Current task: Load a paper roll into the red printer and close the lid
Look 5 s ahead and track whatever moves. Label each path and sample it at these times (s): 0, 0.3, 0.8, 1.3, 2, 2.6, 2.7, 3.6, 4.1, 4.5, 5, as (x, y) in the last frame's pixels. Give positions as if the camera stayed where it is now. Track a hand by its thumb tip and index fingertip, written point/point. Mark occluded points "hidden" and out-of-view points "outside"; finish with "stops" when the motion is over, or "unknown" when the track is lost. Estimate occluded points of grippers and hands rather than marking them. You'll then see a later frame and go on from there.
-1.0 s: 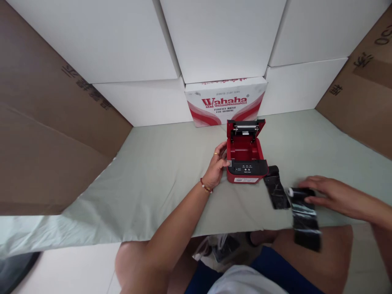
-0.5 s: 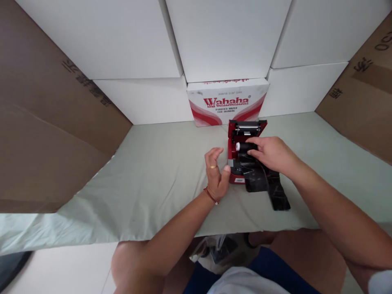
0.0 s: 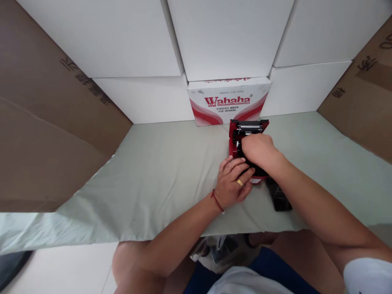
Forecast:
black paper roll with longer tail: (241, 145) (240, 145) hidden hidden (245, 154) (245, 154) (245, 154) (245, 154) (245, 154) (242, 153) (242, 152)
left hand: (250, 179)/(256, 171) (250, 180)/(258, 172) (250, 182)/(258, 172) (252, 183)/(261, 174) (255, 185)/(265, 175) (228, 163)/(237, 153) (223, 158)/(236, 155) (231, 163)/(224, 136) (234, 163)/(224, 138) (232, 162)/(226, 140) (232, 163)/(229, 141)

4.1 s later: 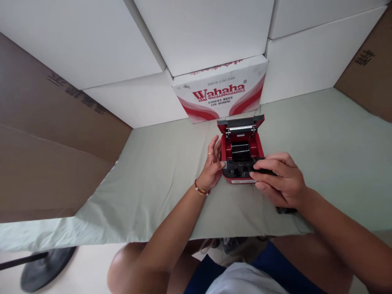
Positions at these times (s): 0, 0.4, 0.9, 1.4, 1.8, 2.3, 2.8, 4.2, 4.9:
black paper roll with longer tail: (241, 149) (236, 151) (240, 149) (241, 151) (315, 164) (303, 179) stops
black paper roll with shorter tail: (284, 208) (284, 208) (284, 208) (284, 208) (284, 208) (275, 172) (244, 152) hidden hidden
left hand: (227, 163)/(218, 135) (225, 163)/(220, 137) (226, 163)/(223, 138) (226, 162)/(224, 139) (226, 162)/(224, 139) (225, 161)/(224, 141) (216, 166)/(211, 147) (246, 182)/(253, 175) (217, 164)/(222, 148)
right hand: (257, 183)/(250, 180) (242, 148)/(240, 150) (246, 148)/(244, 146) (242, 148)/(242, 143) (313, 167)/(307, 162) (277, 172)/(269, 166) (252, 152)/(244, 142) (268, 149)/(255, 147) (266, 154)/(255, 159)

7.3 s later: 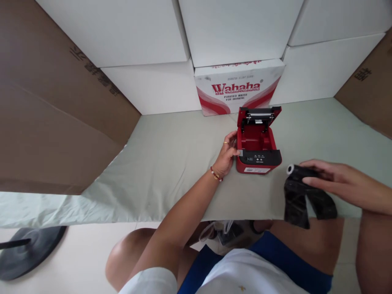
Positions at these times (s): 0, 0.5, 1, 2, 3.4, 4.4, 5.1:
black paper roll with longer tail: (308, 170) (308, 170) (289, 161) (252, 142) stops
black paper roll with shorter tail: (301, 172) (288, 177) stops
left hand: (240, 151)/(237, 133) (239, 151)/(237, 134) (240, 150)/(237, 135) (258, 170)/(267, 162) (245, 163)/(246, 145) (242, 152)/(233, 128) (241, 151)/(237, 132)
right hand: (301, 178)/(293, 170) (310, 167)/(301, 166) unknown

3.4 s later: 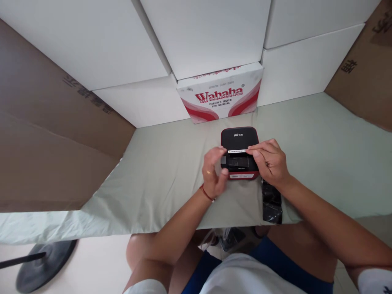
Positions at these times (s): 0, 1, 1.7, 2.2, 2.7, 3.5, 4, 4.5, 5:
black paper roll with longer tail: (238, 147) (238, 147) (238, 148) (240, 147) (291, 150) (288, 174) stops
black paper roll with shorter tail: (270, 185) (270, 185) (270, 185) (270, 185) (270, 185) (278, 153) (239, 144) (239, 149) (239, 149)
left hand: (226, 171)/(225, 152) (226, 159)/(218, 135) (226, 158)/(222, 138) (225, 157)/(223, 138) (225, 157)/(223, 137) (225, 157)/(223, 138) (222, 157)/(218, 139) (245, 180)/(255, 172) (245, 178)/(254, 168)
right hand: (255, 152)/(243, 154) (247, 169)/(241, 172) (243, 143)/(242, 143) (239, 141)/(239, 136) (289, 150)/(283, 145) (281, 163)/(274, 147) (243, 143)/(239, 137) (260, 113)/(259, 106) (267, 137)/(251, 139)

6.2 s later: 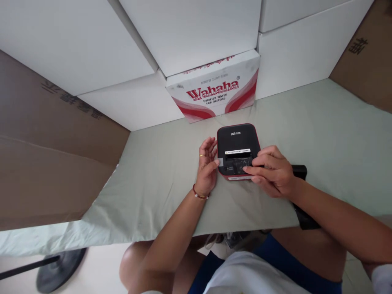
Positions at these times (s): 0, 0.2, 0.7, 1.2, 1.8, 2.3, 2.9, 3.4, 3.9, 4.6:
black paper roll with longer tail: (298, 171) (298, 171) (298, 171) (298, 171) (298, 171) (294, 170) (246, 142) (236, 144) (235, 148) (235, 148)
black paper roll with shorter tail: (237, 148) (237, 148) (237, 148) (236, 146) (279, 154) (265, 180) stops
left hand: (219, 160)/(211, 139) (220, 160)/(206, 134) (221, 161)/(214, 139) (222, 159)/(219, 140) (221, 159)/(219, 140) (221, 158)/(218, 141) (219, 159)/(211, 139) (234, 176)/(238, 164) (244, 179)/(253, 169) (241, 178)/(248, 166)
right hand: (252, 177)/(241, 172) (251, 177)/(241, 174) (246, 149)/(243, 158) (235, 146)/(235, 143) (276, 153)/(272, 152) (293, 171)/(286, 165) (248, 147)/(243, 138) (239, 140)/(234, 137) unknown

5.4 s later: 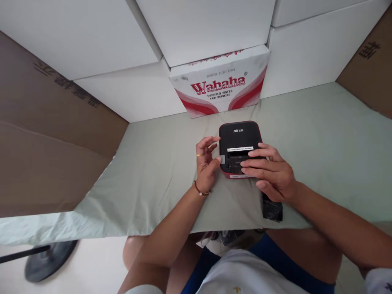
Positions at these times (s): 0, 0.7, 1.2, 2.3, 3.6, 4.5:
black paper roll with longer tail: (238, 146) (238, 146) (238, 143) (240, 137) (285, 169) (285, 169)
black paper roll with shorter tail: (271, 200) (271, 200) (271, 200) (271, 200) (294, 183) (238, 144)
left hand: (220, 157)/(209, 138) (223, 157)/(216, 133) (224, 157)/(221, 136) (224, 156)/(223, 138) (223, 155)/(222, 139) (239, 174)/(244, 160)
right hand: (254, 183)/(240, 174) (256, 170)/(245, 173) (244, 142)/(242, 140) (242, 134)/(241, 129) (290, 185)/(280, 171) (238, 141)/(234, 140)

